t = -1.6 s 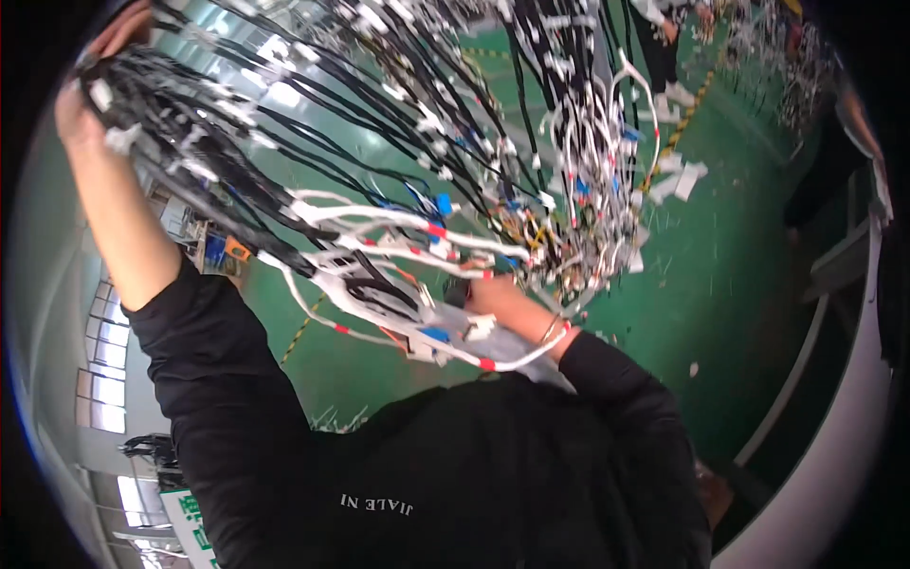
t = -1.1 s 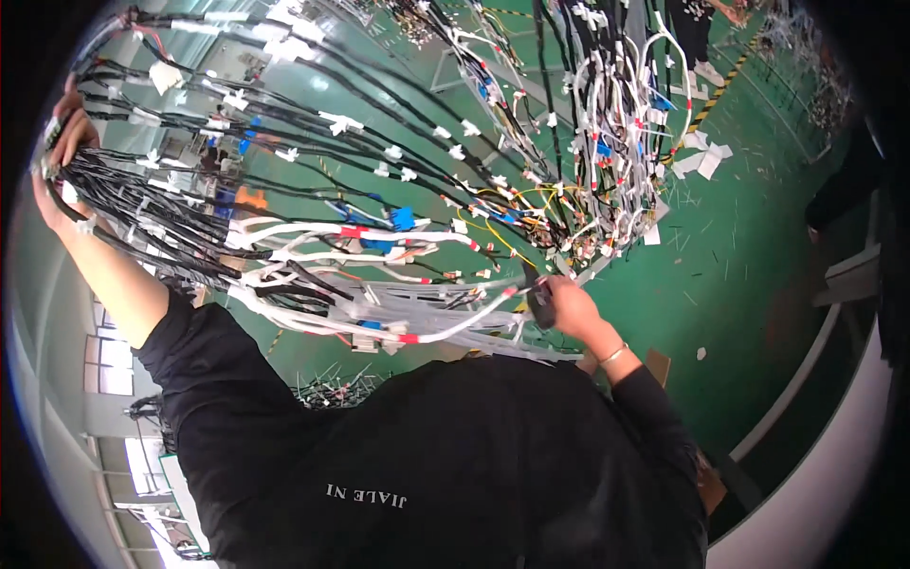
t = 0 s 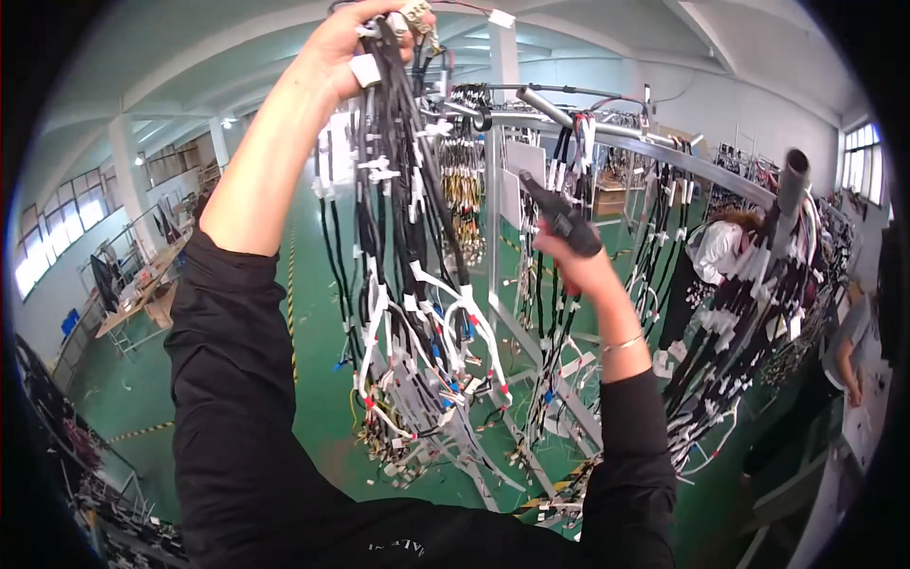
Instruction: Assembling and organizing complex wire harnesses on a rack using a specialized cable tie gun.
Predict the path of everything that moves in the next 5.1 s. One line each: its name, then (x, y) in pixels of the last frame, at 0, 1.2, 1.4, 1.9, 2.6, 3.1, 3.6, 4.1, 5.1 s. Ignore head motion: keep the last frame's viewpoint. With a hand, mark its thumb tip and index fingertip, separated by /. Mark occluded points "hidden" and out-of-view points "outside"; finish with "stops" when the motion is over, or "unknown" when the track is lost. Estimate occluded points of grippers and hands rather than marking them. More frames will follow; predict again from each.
black and red cable tie gun: (564, 222) (661, 243) (704, 264) (718, 223) (735, 265) (714, 252) (715, 267) (683, 306) (653, 377)
bundle of black and white wire harnesses: (405, 242) (472, 205) (507, 204) (454, 183) (483, 219) (442, 217) (502, 224) (594, 280) (599, 276)
left hand: (398, 3)/(414, 11) outside outside/(583, 1) outside outside/(532, 5) outside outside/(564, 14) (649, 138)/(643, 136) (565, 203)/(555, 188)
right hand: (540, 245)/(544, 234) (608, 251)/(606, 210) (670, 262)/(674, 234) (676, 219)/(678, 181) (706, 249)/(708, 225) (684, 239)/(685, 215) (685, 252)/(693, 230) (651, 298)/(665, 278) (622, 376)/(634, 358)

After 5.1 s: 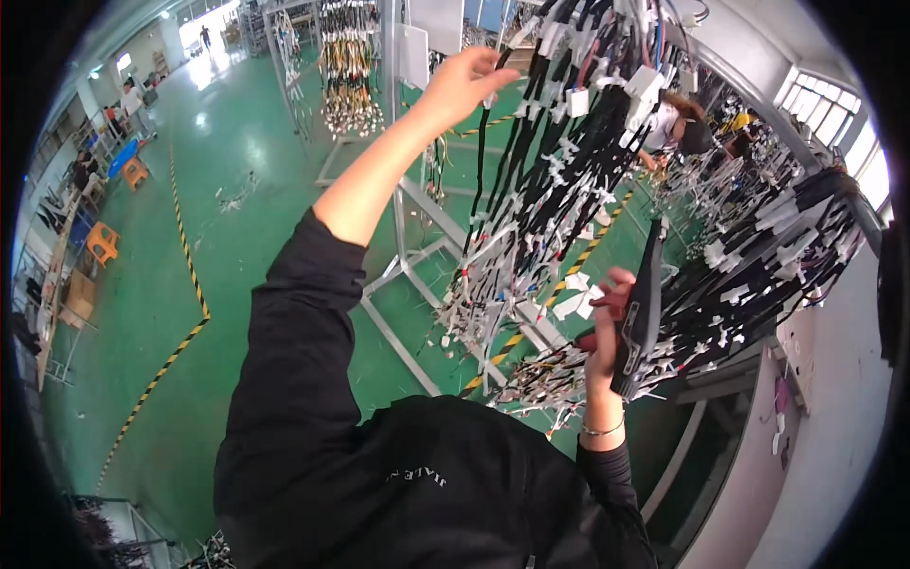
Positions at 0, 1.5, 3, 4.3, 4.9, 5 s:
black and red cable tie gun: (640, 313) (494, 166) (499, 141) (512, 156) (528, 195) (523, 185)
bundle of black and white wire harnesses: (547, 185) (547, 185) (566, 147) (548, 139) (522, 152) (518, 153)
left hand: (515, 78)/(497, 56) (500, 245)/(529, 193) (577, 174)/(574, 141) (558, 119)/(574, 114) (512, 135)/(538, 151) (496, 153)/(542, 160)
right hand: (602, 309)/(614, 286) (453, 171)/(527, 153) (448, 169)/(496, 164) (463, 179)/(511, 176) (483, 212)/(527, 173) (475, 205)/(527, 169)

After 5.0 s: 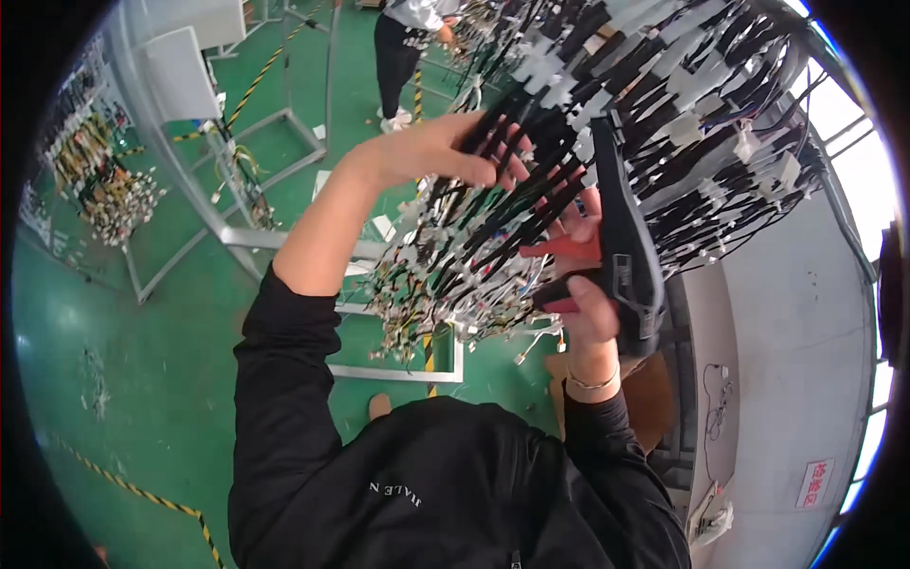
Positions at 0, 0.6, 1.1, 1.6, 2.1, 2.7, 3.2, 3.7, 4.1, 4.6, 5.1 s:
black and red cable tie gun: (623, 242) (558, 277) (547, 214) (502, 250) (405, 244) (510, 251) (460, 289) (576, 398) (629, 383) (698, 318) (723, 293)
bundle of black and white wire harnesses: (519, 164) (502, 181) (293, 168) (289, 157) (337, 140) (291, 187) (503, 155) (516, 331) stops
black and white wire harness: hidden hidden hidden hidden hidden hidden hidden hidden hidden (631, 271) (676, 294)
left hand: (497, 180)/(524, 148) (477, 245)/(474, 198) (359, 199)/(351, 166) (365, 185)/(351, 160) (409, 195)/(407, 179) (397, 208)/(384, 193) (395, 156)/(379, 130) (576, 337)/(581, 330) (587, 303)/(583, 295) (598, 352)/(591, 339) (628, 392)/(627, 379)
right hand: (573, 290)/(577, 197) (513, 290)/(514, 268) (524, 213)/(537, 203) (472, 246)/(480, 231) (392, 260)/(411, 228) (492, 257)/(485, 248) (462, 305)/(467, 293) (574, 397)/(570, 391) (621, 394)/(622, 383) (682, 327)/(704, 296) (708, 306)/(712, 291)

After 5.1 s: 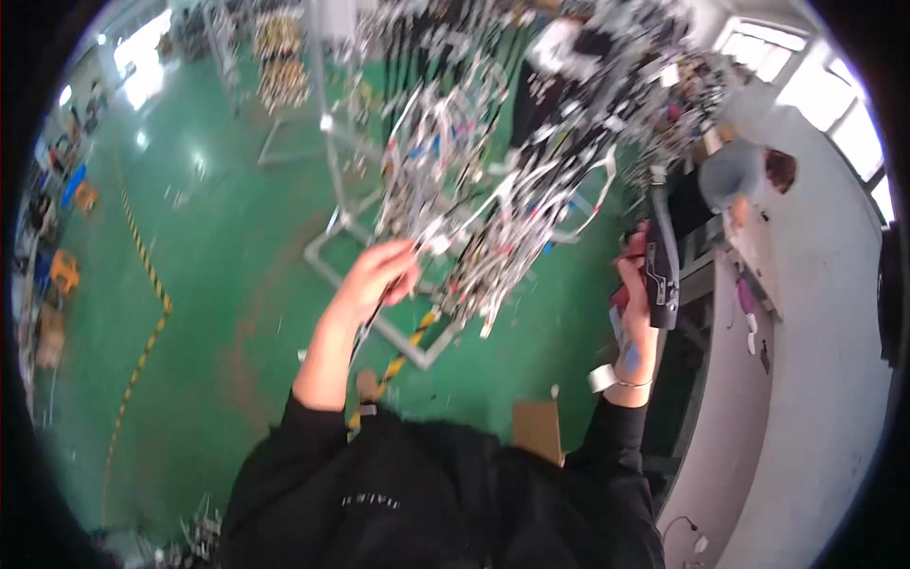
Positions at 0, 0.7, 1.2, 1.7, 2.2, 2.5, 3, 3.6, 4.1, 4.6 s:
black and red cable tie gun: (660, 256) (523, 334) (529, 337) (530, 366) (437, 469) (408, 492) (408, 497) (453, 475) (637, 109) (838, 147)
black and white wire harness: (526, 178) (485, 217) (486, 222) (465, 265) (422, 312) (397, 340) (395, 334) (447, 298) (483, 246) (764, 215)
left hand: (410, 256)/(426, 254) (419, 285)/(429, 265) (421, 286)/(429, 261) (418, 310)/(439, 328) (332, 449)/(363, 437) (330, 445)/(348, 447) (328, 444)/(349, 441) (341, 436)/(365, 407) (358, 444)/(369, 438) (619, 10)/outside
right hand: (623, 263)/(634, 241) (500, 365)/(493, 334) (509, 349)/(506, 326) (485, 386)/(496, 346) (426, 468)/(419, 450) (398, 506)/(387, 487) (399, 507)/(394, 493) (434, 482)/(443, 460) (605, 129)/(591, 89) (833, 202)/(823, 159)

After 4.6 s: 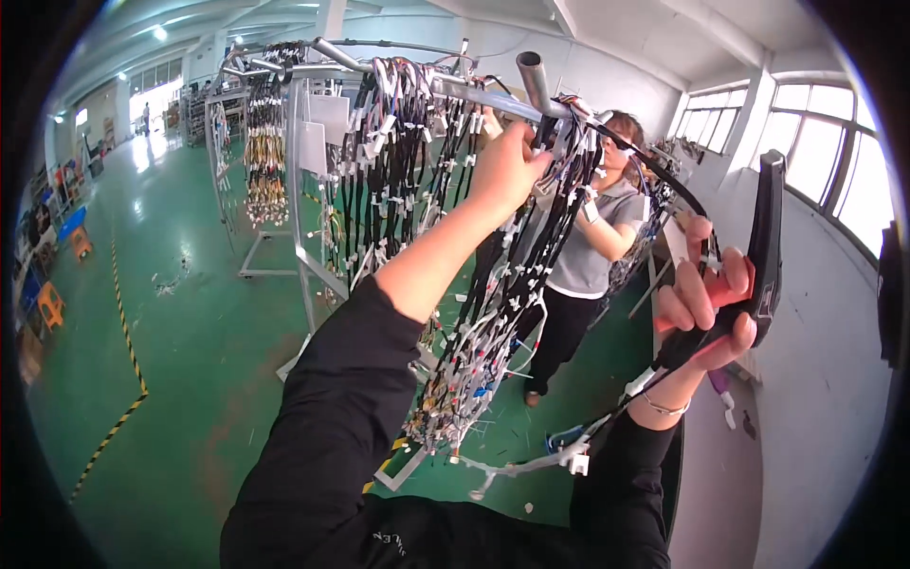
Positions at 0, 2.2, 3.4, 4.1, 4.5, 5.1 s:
black and red cable tie gun: (758, 263) (467, 428) (559, 456) (536, 492) (538, 497) outside
black and white wire harness: hidden hidden (484, 364) (474, 404) (471, 416) (476, 406)
left hand: (548, 152)/(529, 138) (390, 234)/(398, 232) (473, 436)/(468, 428) (439, 495)/(437, 474) (443, 495)/(445, 475) (414, 565)/(425, 550)
right hand: (747, 328)/(738, 283) (448, 415)/(462, 404) (541, 473)/(541, 454) (526, 507)/(515, 488) (520, 504)/(525, 497) outside/(487, 567)

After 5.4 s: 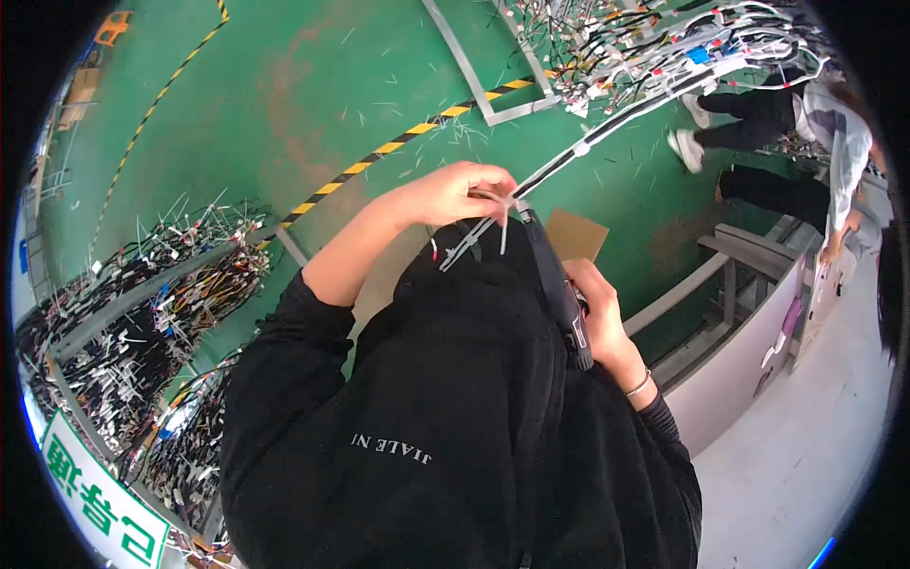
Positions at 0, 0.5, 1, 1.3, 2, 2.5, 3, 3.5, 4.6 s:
black and red cable tie gun: (557, 289) (558, 288) (579, 284) (553, 154) (794, 142) (763, 143) (762, 153) (754, 158) (645, 196)
black and white wire harness: (697, 78) (680, 68) (706, 53) (780, 113) (872, 214) (864, 229) stops
black and white wire harness: hidden hidden hidden hidden (732, 26) (750, 20) (762, 23) (757, 29) outside
left hand: (500, 213)/(512, 205) (512, 201)/(518, 189) (514, 197)/(522, 184) (532, 240)/(551, 230) (679, 51)/(679, 40) (651, 69)/(645, 50) (655, 84)/(649, 53) (658, 85)/(654, 81) (522, 157)/(534, 110)
right hand: (559, 297)/(560, 269) (554, 301)/(556, 273) (564, 292)/(577, 280) (549, 169)/(556, 140) (757, 151)/(773, 117) (744, 150)/(750, 123) (734, 164)/(742, 132) (714, 170)/(727, 143) (622, 233)/(613, 195)

